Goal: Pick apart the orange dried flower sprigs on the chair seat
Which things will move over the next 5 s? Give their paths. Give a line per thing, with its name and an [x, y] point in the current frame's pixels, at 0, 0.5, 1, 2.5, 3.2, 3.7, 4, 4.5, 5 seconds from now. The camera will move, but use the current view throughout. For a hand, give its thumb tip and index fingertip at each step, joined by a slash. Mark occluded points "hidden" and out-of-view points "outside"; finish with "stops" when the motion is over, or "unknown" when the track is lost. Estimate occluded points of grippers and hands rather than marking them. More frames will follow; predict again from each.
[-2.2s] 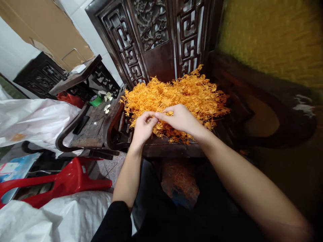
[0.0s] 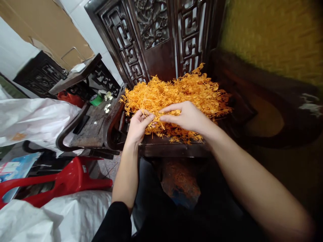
small orange dried flower sprig: [155, 118] [160, 115] [159, 119] [155, 116] [154, 118] [163, 111] [139, 114] [138, 119] [141, 119]
left hand: [157, 116]/[149, 116] [157, 118]/[144, 121] [156, 112]/[150, 111] [157, 111]/[149, 104] [143, 110]/[138, 114] [136, 100]/[146, 104] [131, 106]/[136, 115] [130, 112]/[143, 114] [138, 110]/[154, 111]
right hand: [159, 117]/[159, 115] [170, 102]/[175, 109] [165, 124]/[157, 121] [154, 116]/[162, 124] [163, 122]/[164, 116] [165, 108]/[166, 108] [167, 106]/[168, 105] [169, 108]/[165, 104] [155, 121]/[146, 114]

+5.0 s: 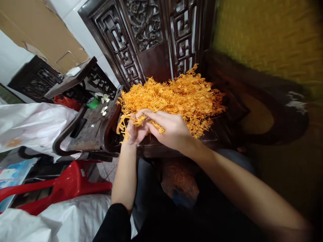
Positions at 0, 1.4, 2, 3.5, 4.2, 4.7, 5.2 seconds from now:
left hand: [133, 112]/[150, 113] [152, 119]/[143, 114] [150, 119]/[142, 115] [145, 114]/[136, 109] [148, 118]/[144, 120] [151, 125]/[158, 121] [140, 111]/[137, 109]
right hand: [151, 123]/[142, 116] [150, 116]/[155, 119] [149, 120]/[150, 113] [158, 119]/[157, 118] [144, 122]/[151, 132] [148, 128]/[154, 136] [151, 126]/[145, 126]

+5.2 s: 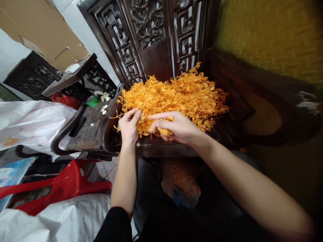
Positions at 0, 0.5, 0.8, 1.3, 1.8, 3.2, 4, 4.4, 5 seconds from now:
small orange dried flower sprig: [142, 121] [147, 122] [148, 122] [144, 122] [151, 120] [148, 118] [147, 119] [143, 122] [149, 123]
left hand: [142, 109]/[139, 107] [150, 114]/[145, 112] [154, 116]/[146, 115] [142, 106]/[141, 109] [153, 109]/[150, 112] [149, 115]/[150, 120] [152, 116]/[150, 111] [140, 109]/[136, 110] [151, 116]/[145, 113]
right hand: [154, 125]/[147, 125] [148, 121]/[150, 118] [149, 118]/[153, 123] [148, 127]/[144, 122] [145, 125]/[148, 128] [154, 119]/[156, 118] [148, 121]/[155, 126] [148, 129]/[153, 135] [149, 125]/[149, 121]

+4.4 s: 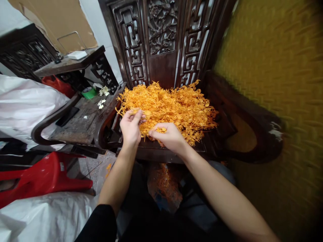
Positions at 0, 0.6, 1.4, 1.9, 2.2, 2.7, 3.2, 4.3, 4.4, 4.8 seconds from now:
small orange dried flower sprig: [144, 124] [150, 126] [148, 125] [155, 124] [156, 127] [158, 167] [168, 173] hidden hidden hidden
handful of plucked orange florets: hidden hidden hidden hidden [169, 124] [224, 106] [198, 116] [167, 128] [167, 126] [176, 115]
left hand: [145, 111]/[139, 111] [153, 120]/[147, 116] [135, 110]/[133, 111] [157, 126]/[159, 129] [155, 129]/[153, 136] [154, 213]/[149, 210] [160, 200]/[159, 201] [172, 198]/[175, 197] [172, 195]/[174, 190] [156, 76]/[153, 79]
right hand: [148, 131]/[152, 138] [151, 128]/[150, 124] [162, 122]/[161, 123] [156, 123]/[154, 123] [164, 117]/[162, 119] [216, 94]/[216, 97] [185, 117]/[181, 115] [164, 132]/[161, 132] [166, 130]/[163, 129] [176, 116]/[172, 114]

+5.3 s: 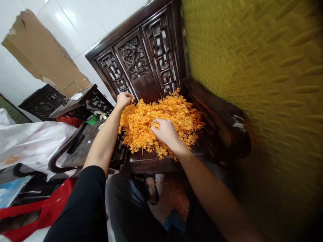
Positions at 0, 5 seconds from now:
right hand: [153, 126]/[150, 123] [126, 186]/[128, 181]

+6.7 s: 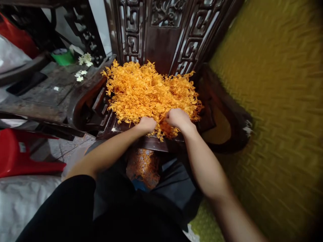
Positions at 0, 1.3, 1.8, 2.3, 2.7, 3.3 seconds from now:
long branching orange dried flower sprig: [166, 122] hidden hidden outside [208, 46] [212, 51]
left hand: [154, 130]/[153, 129] [162, 121]/[168, 111] [158, 121]/[159, 116] [163, 102]/[151, 75] [182, 113]/[180, 107] [164, 85]/[185, 97]

